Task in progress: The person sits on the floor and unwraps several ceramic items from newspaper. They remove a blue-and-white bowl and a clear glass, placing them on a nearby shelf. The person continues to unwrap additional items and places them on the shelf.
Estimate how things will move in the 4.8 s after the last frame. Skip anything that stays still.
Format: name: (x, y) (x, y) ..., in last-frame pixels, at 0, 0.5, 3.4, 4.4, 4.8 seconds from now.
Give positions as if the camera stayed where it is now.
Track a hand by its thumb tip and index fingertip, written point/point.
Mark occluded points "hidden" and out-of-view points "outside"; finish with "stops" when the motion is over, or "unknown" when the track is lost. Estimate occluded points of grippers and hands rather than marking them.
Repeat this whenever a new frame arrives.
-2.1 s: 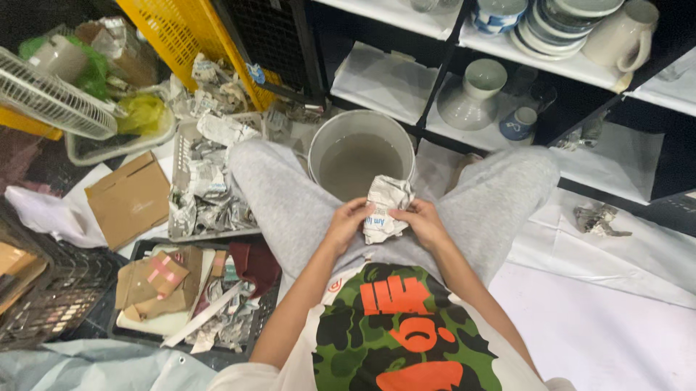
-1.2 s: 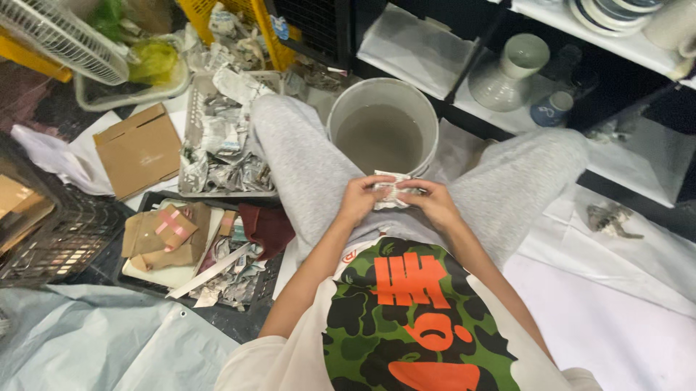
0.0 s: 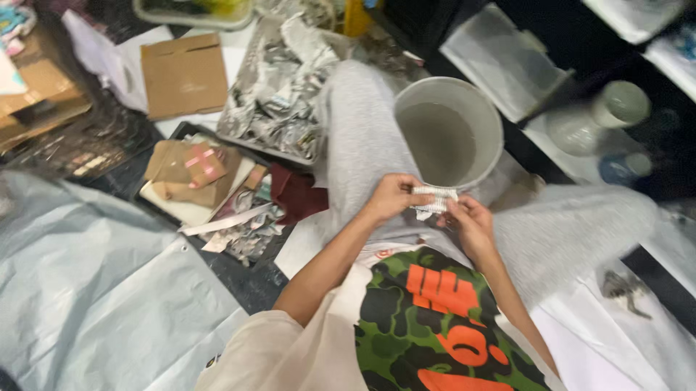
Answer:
crumpled white newspaper piece: (434, 200) (309, 165) hidden hidden hidden
newspaper piece with blue panel and photo: hidden hidden outside (514, 80) (520, 83)
left hand: (427, 197)/(422, 193) (311, 163)/(312, 156) (368, 204)/(360, 190) (505, 91)/(503, 85) (496, 97)/(498, 90)
right hand: (451, 203)/(446, 203) (432, 216)/(425, 212) (695, 255)/(694, 257) (503, 106)/(509, 83) (530, 91)/(516, 87)

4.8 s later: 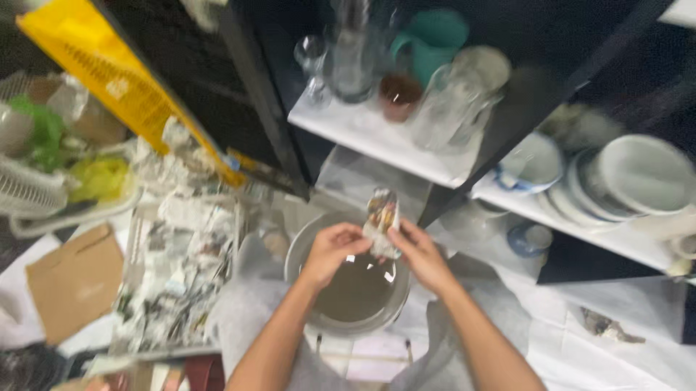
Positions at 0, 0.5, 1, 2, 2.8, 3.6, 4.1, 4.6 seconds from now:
newspaper piece with blue panel and photo: (381, 224) (382, 225) (373, 231) (370, 236) (371, 230) (362, 235) (362, 233) (364, 240)
left hand: (364, 246)/(365, 236) (361, 242)/(358, 237) (354, 236)/(358, 225) (339, 234)/(340, 231) (347, 243)/(334, 242) (336, 235)/(332, 209) (347, 239)/(347, 228) (348, 253)/(362, 242)
right hand: (392, 234)/(380, 226) (386, 238)/(383, 215) (374, 255)/(373, 231) (371, 258)/(379, 234) (376, 243)/(388, 223) (368, 252)/(378, 232) (369, 246)/(376, 232) (378, 243)/(374, 235)

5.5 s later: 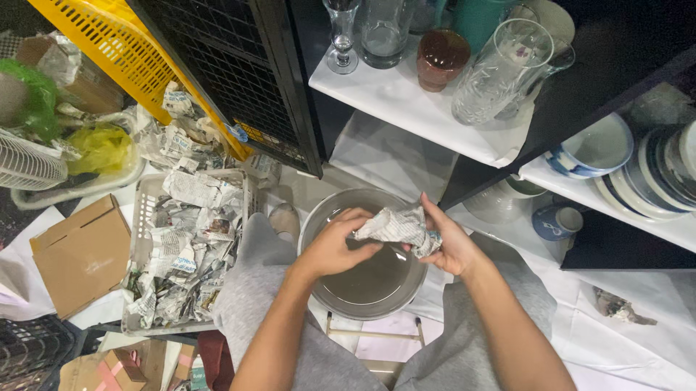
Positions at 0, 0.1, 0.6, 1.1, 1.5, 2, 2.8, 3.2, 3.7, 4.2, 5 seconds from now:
newspaper piece with blue panel and photo: (399, 229) (395, 223) (370, 225) (371, 223) (354, 246) (343, 179) (337, 186) (339, 190) (339, 185) (377, 205) (393, 230)
small clear stemmed glass: hidden hidden hidden hidden hidden (391, 250) (395, 185) (387, 56) (381, 54) stops
left hand: (374, 250)/(379, 227) (377, 241)/(373, 229) (353, 224)/(363, 218) (329, 194)/(357, 189) (367, 221)/(364, 190) (349, 206)/(350, 196) (344, 206)/(343, 190) (343, 194)/(345, 186) (329, 186)/(345, 187) (360, 210)/(368, 212) (372, 235)/(362, 210)
right hand: (424, 192)/(395, 221) (428, 193)/(403, 214) (409, 211)/(397, 211) (401, 209)/(410, 188) (389, 235)/(385, 224) (393, 228)/(386, 222) (389, 210)/(393, 180) (371, 73)/(391, 50) (383, 116)/(398, 85) (407, 225)/(406, 198) (421, 213)/(419, 210)

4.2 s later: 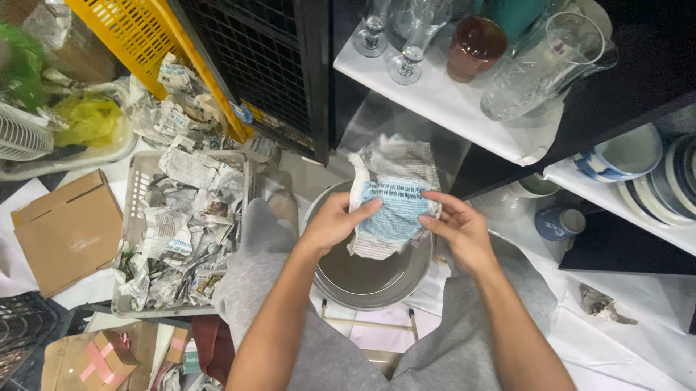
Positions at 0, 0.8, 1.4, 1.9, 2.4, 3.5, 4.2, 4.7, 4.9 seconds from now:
newspaper piece with blue panel and photo: (393, 199) (408, 225) (415, 248) (401, 203) (399, 217) (405, 202) (411, 220) (408, 223) (405, 228)
left hand: (376, 203)/(382, 205) (387, 229)/(379, 203) (394, 262)/(413, 222) (392, 222)/(393, 189) (380, 215)/(374, 204) (393, 230)/(398, 191) (396, 226)/(395, 209) (387, 231)/(392, 213) (389, 232)/(392, 221)
right hand: (422, 221)/(423, 193) (437, 209)/(434, 206) (428, 209)/(427, 191) (419, 223)/(422, 185) (414, 220)/(417, 208) (406, 222)/(415, 184) (407, 231)/(407, 214) (421, 222)/(422, 208) (418, 228)/(416, 217)

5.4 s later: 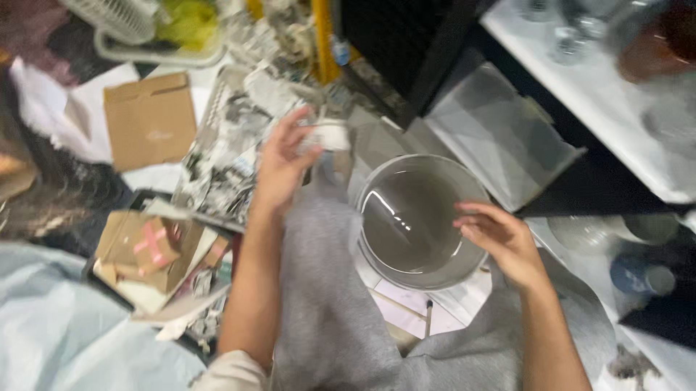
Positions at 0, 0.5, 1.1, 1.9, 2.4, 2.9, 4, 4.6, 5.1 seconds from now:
newspaper piece with blue panel and photo: (325, 136) (276, 213) hidden hidden hidden hidden hidden hidden hidden
newspaper sheet with blue headline: hidden hidden hidden hidden hidden (673, 325) outside (541, 304) (461, 205)
left hand: (318, 156)/(306, 119) (285, 219)/(289, 219) (294, 221)/(285, 218) (392, 167)/(376, 191) (458, 274)/(447, 278) (444, 280)/(437, 275) (441, 275)/(434, 274) (497, 246)/(508, 282) (440, 215)/(448, 185)
right hand: (465, 232)/(461, 207) (441, 251)/(433, 225) (427, 250)/(422, 226) (535, 221)/(511, 249) (580, 269)/(566, 288) (687, 349)/(686, 341) outside/(682, 363) (567, 357)/(586, 355) (474, 226)/(505, 198)

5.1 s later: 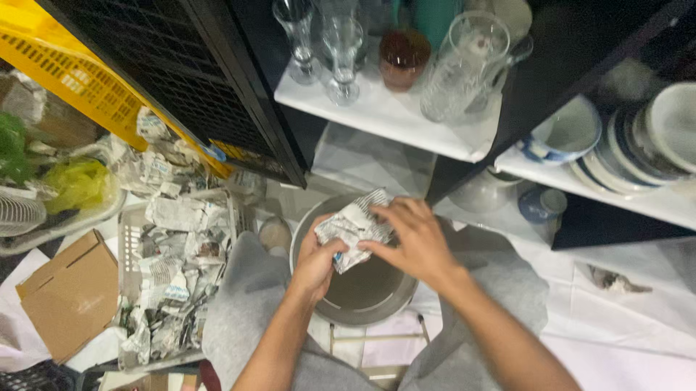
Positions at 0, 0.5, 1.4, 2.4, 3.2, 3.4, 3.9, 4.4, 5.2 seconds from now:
newspaper sheet with blue headline: (355, 229) (360, 222) (362, 207) (389, 208) (384, 206) (379, 211) (385, 214) (378, 246) (363, 242)
left hand: (345, 246)/(341, 217) (340, 243)/(336, 212) (337, 238)/(326, 206) (350, 224)/(329, 196) (348, 225)/(343, 212) (322, 223)/(333, 212) (263, 204)/(280, 197) (382, 267)/(383, 248) (381, 251)/(345, 206)
right hand: (365, 246)/(375, 210) (407, 195)/(397, 189) (382, 211)/(372, 199) (392, 204)/(395, 191) (403, 199)/(407, 187) (403, 198)/(407, 187) (405, 200)/(408, 187) (386, 222)/(383, 208) (378, 223)/(385, 218)

